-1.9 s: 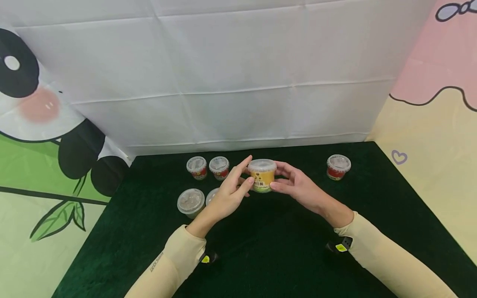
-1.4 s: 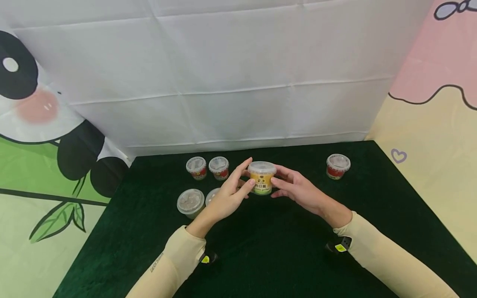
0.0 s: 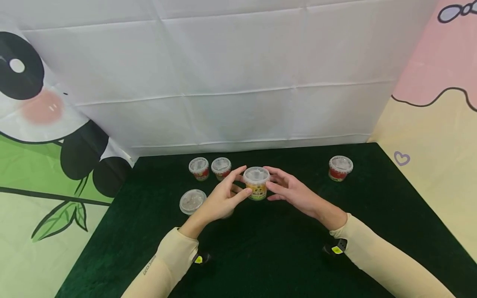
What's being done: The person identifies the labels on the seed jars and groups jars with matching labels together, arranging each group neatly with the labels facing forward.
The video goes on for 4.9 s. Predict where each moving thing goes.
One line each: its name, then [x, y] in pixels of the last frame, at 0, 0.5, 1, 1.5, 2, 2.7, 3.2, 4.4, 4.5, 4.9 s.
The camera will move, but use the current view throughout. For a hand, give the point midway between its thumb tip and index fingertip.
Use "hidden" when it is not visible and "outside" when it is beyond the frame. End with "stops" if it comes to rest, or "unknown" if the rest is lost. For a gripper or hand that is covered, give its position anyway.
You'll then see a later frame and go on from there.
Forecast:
seed jar with yellow label: [256, 183] [253, 190] [249, 199] stops
left hand: [242, 178] [240, 187] [238, 195] [237, 197] [235, 200] [235, 200] [235, 200] [262, 193] [270, 191] [300, 182]
right hand: [260, 174] [252, 184] [247, 193] [246, 193] [245, 195] [245, 195] [245, 194] [266, 179] [276, 171] [320, 153]

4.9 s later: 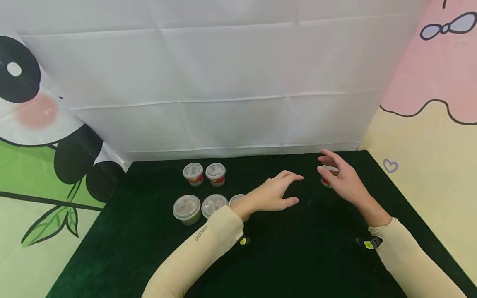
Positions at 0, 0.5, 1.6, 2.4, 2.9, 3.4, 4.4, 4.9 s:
seed jar with red label: [329, 175] [329, 175] [332, 175] [331, 175] [331, 175] [331, 175] [321, 160] [295, 161]
left hand: [293, 187] [304, 176] [323, 179] [322, 180] [322, 181] [322, 181] [312, 166] [282, 163]
right hand: [312, 159] [331, 166] [330, 170] [331, 170] [331, 170] [331, 170] [318, 162] [296, 160]

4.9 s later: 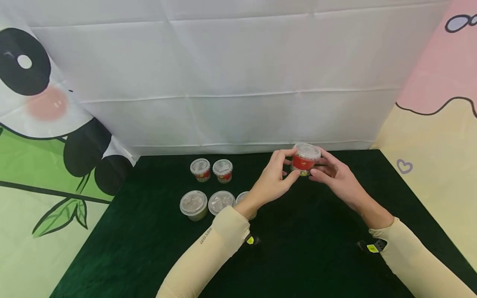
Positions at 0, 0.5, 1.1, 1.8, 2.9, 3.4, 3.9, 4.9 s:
seed jar with red label: [305, 159] [271, 165] [263, 181] stops
left hand: [291, 161] [253, 162] [247, 176] [246, 178] [249, 179] [253, 182] [252, 176] [251, 174]
right hand: [306, 158] [276, 163] [268, 176] [267, 178] [264, 177] [262, 178] [267, 175] [267, 173]

